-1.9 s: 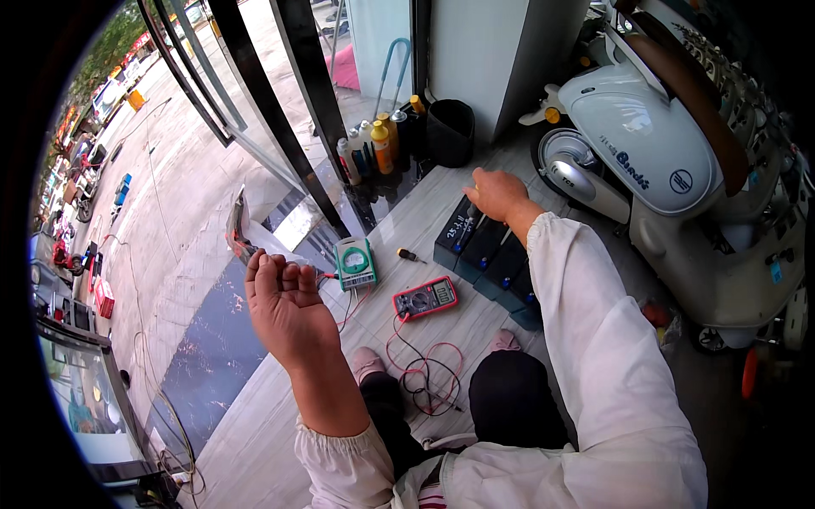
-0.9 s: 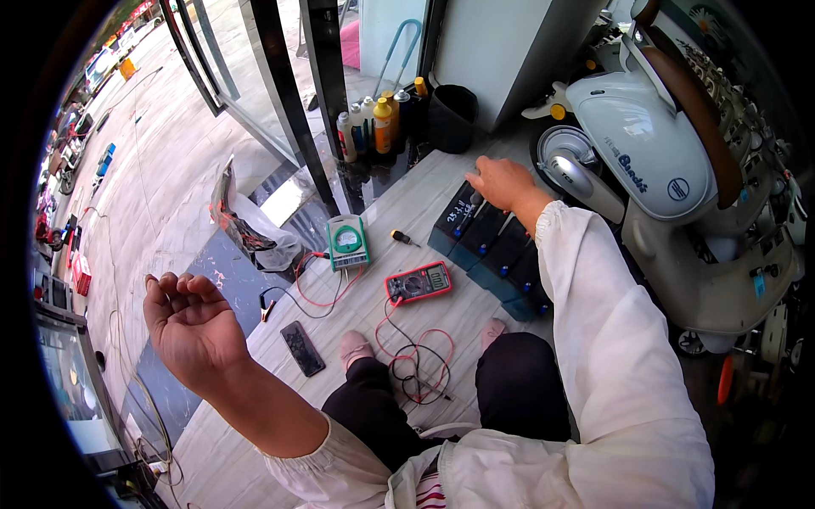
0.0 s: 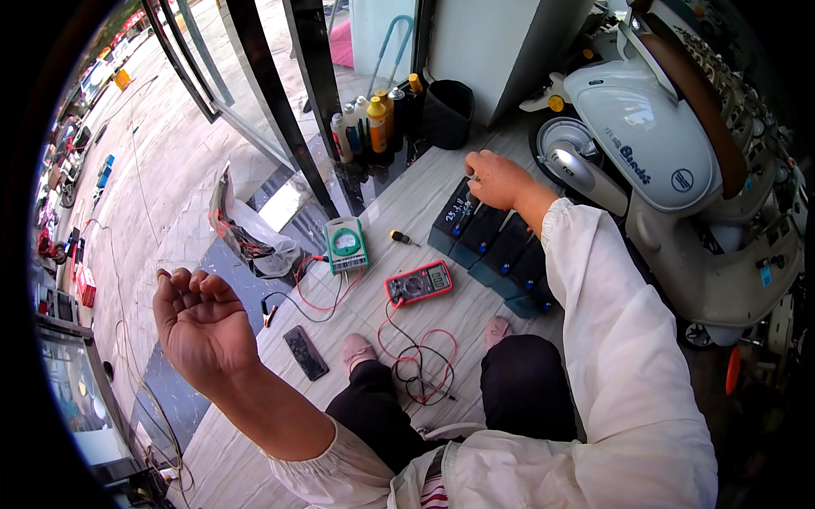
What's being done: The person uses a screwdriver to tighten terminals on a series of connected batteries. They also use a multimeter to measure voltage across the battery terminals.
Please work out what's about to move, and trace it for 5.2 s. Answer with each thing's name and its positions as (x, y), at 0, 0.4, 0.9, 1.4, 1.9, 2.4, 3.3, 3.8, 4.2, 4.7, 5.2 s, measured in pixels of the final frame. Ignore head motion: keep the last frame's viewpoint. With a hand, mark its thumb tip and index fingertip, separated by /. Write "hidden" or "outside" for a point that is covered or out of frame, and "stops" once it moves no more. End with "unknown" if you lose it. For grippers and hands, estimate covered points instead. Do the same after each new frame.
left hand: (163, 277)/(168, 270) (162, 274)/(167, 267) (165, 270)/(170, 264) (170, 267)/(175, 257) (170, 265)/(175, 257) (179, 258)/(183, 250) unknown

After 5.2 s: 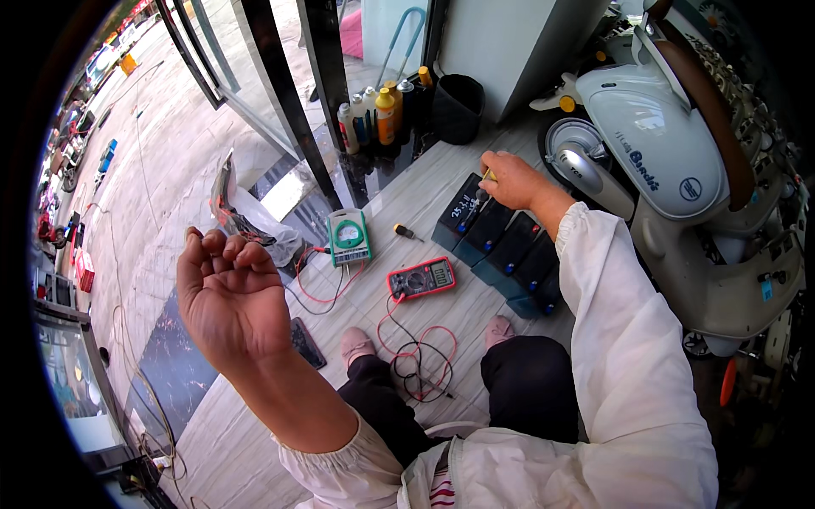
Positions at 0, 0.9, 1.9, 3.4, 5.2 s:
long screwdriver with black and yellow handle: (488, 179) (518, 311) outside outside hidden
left hand: (189, 237)/(196, 225) (317, 360)/(315, 341) outside outside unknown
right hand: (479, 183)/(486, 169) (580, 281)/(578, 277) outside outside unknown

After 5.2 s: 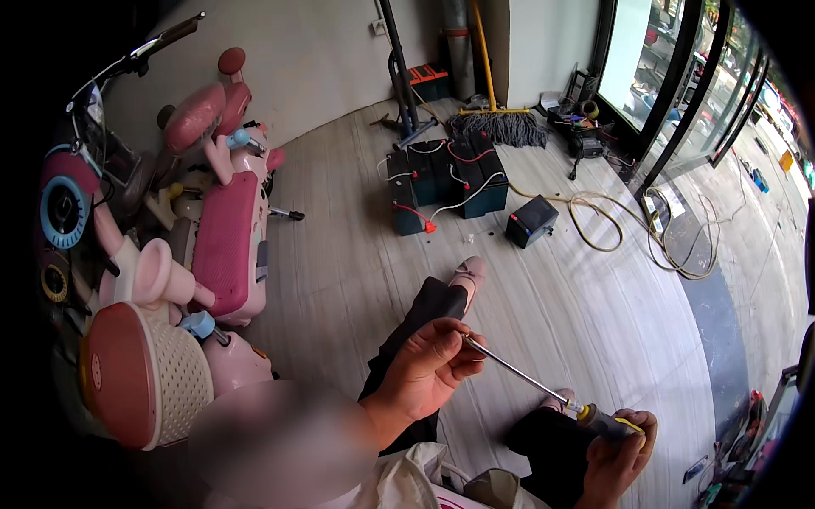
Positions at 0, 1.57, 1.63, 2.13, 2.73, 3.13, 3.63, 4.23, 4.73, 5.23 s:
long screwdriver with black and yellow handle: (570, 405) (585, 224) (578, 207) (541, 144) (515, 120) (510, 119) (493, 101) (491, 101) stops
left hand: (447, 338)/(460, 329) (493, 149)/(503, 146) (487, 144)/(496, 140) (497, 166)/(498, 165) (496, 161)/(496, 160) (494, 162)/(495, 157) (482, 142)/(481, 141) (486, 144)/(482, 140) (496, 155)/(487, 144) (499, 156)/(488, 143)
right hand: (646, 431)/(638, 417) (632, 243)/(636, 236) (623, 221)/(626, 216) (567, 139)/(571, 139) (529, 120)/(532, 111) (524, 121)/(525, 111) (501, 99)/(502, 91) (499, 94)/(498, 88) (488, 84)/(491, 80) (487, 87)/(492, 81)

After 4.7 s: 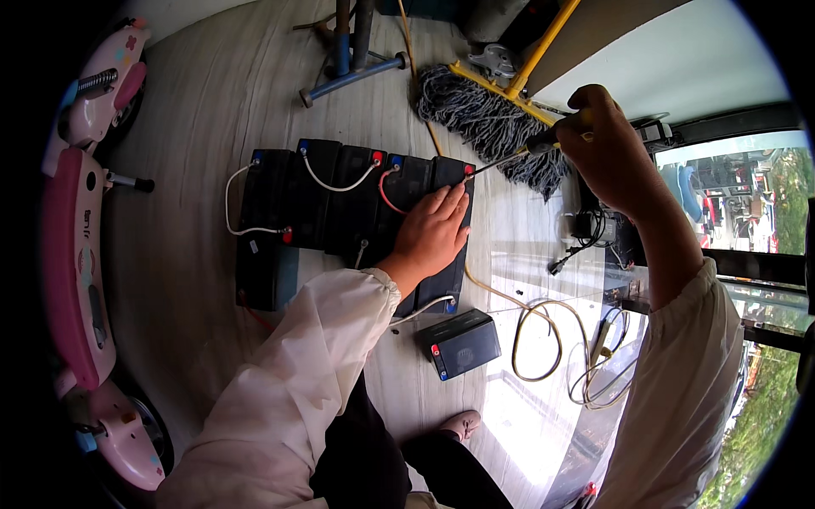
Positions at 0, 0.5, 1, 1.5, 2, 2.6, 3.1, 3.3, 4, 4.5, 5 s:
right hand: (561, 120)/(573, 109) (553, 123)/(572, 110) (547, 128)/(566, 114) (556, 137)/(553, 114) (580, 166)/(559, 147) (576, 136)/(551, 124) (545, 125)/(552, 116) (536, 122)/(553, 109) (549, 115)/(563, 103) (550, 119)/(564, 102) (534, 112)/(559, 95)

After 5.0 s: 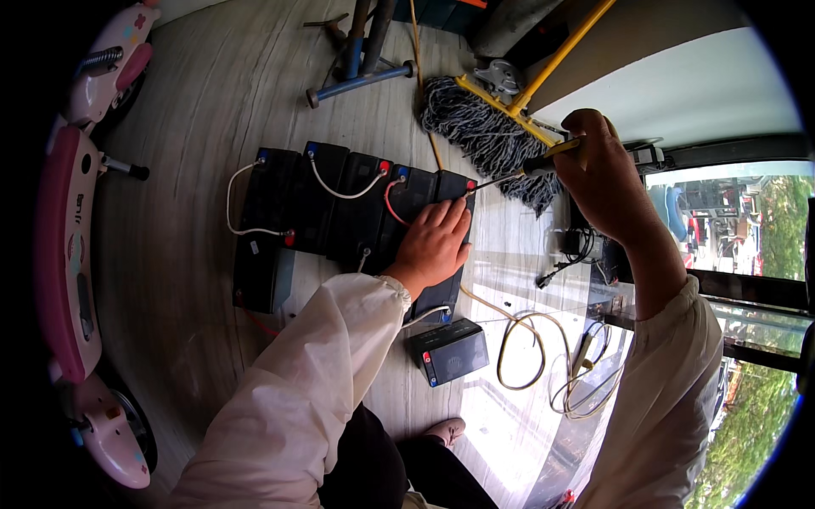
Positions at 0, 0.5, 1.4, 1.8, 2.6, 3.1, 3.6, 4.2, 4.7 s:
right hand: (544, 140)/(567, 125) (555, 157)/(572, 143) (542, 149)/(561, 135) (547, 151)/(566, 143) (546, 148)/(562, 125) (547, 162)/(563, 146) (549, 151)/(564, 131) (548, 148)/(561, 138) (552, 155)/(570, 146)

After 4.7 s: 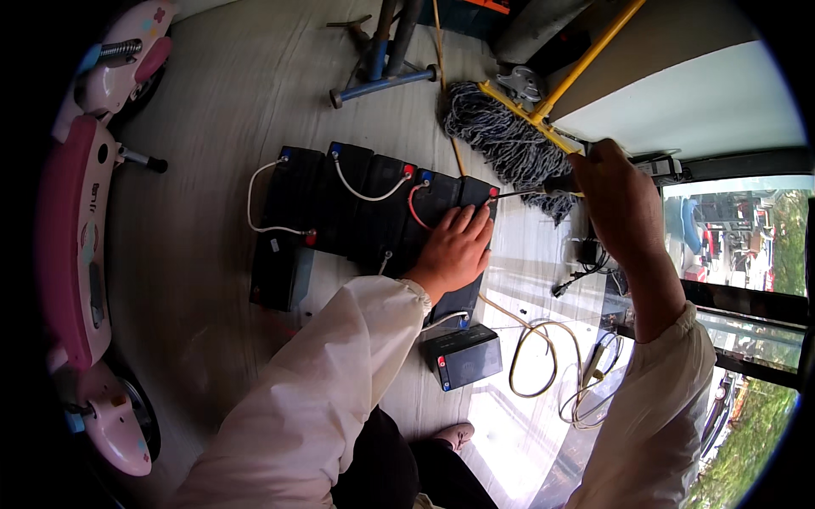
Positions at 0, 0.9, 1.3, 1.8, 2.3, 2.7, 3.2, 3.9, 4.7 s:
long screwdriver with black and yellow handle: (545, 188) (549, 182) (548, 188) (542, 183) (484, 198) (472, 183) (256, 336) (236, 332) (211, 329)
left hand: (487, 250)/(489, 220) (495, 250)/(497, 220) (451, 289)/(459, 269) (264, 294)/(250, 272) (270, 295)/(255, 276) (268, 295)/(254, 276) (276, 297)/(259, 285) (272, 298)/(260, 288) unknown
right hand: (574, 167)/(591, 158) (601, 172)/(595, 157) (578, 166)/(599, 175) (604, 169)/(610, 187) (526, 196)/(555, 199) (510, 170)/(539, 173) (280, 358)/(303, 330) (256, 357)/(266, 333) (230, 358)/(227, 329)

